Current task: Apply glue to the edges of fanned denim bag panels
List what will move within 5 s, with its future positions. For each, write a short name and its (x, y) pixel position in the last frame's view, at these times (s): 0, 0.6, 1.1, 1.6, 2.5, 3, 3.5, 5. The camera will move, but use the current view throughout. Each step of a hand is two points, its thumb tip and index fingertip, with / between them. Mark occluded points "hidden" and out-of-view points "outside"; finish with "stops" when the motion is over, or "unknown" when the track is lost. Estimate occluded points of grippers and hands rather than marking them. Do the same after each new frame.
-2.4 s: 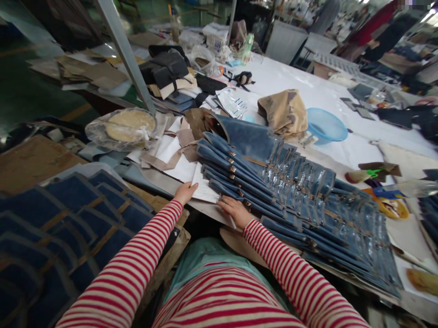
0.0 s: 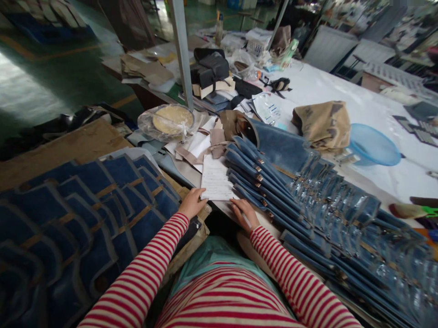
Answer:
left hand: (206, 199)/(206, 190) (223, 208)/(229, 200) (225, 210)/(230, 201) stops
right hand: (234, 207)/(229, 201) (236, 202)/(233, 201) (236, 199)/(233, 198) stops

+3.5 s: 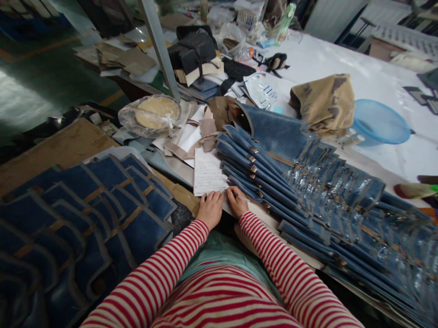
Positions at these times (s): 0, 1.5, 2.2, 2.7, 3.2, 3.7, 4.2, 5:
left hand: (221, 205)/(226, 194) (220, 206)/(226, 195) (220, 206)/(226, 195) (212, 206)/(219, 196) (197, 195)/(198, 187) (196, 190)/(196, 182) stops
right hand: (228, 191)/(226, 191) (230, 191)/(227, 192) (230, 191)/(227, 192) (229, 193)/(227, 194) (222, 197)/(219, 197) (211, 196)/(209, 196) (204, 194)/(202, 196) (201, 193)/(200, 195)

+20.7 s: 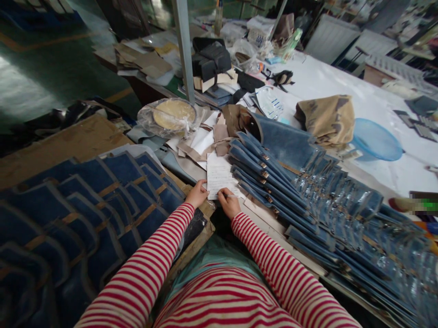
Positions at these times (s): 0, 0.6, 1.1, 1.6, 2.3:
left hand: (208, 193)/(207, 182) (208, 192)/(207, 182) (208, 193)/(207, 182) (208, 193)/(207, 182) (205, 184)/(206, 177)
right hand: (219, 193)/(218, 196) (220, 193)/(219, 196) (222, 193)/(221, 196) (223, 192)/(222, 196) (250, 193)/(244, 195)

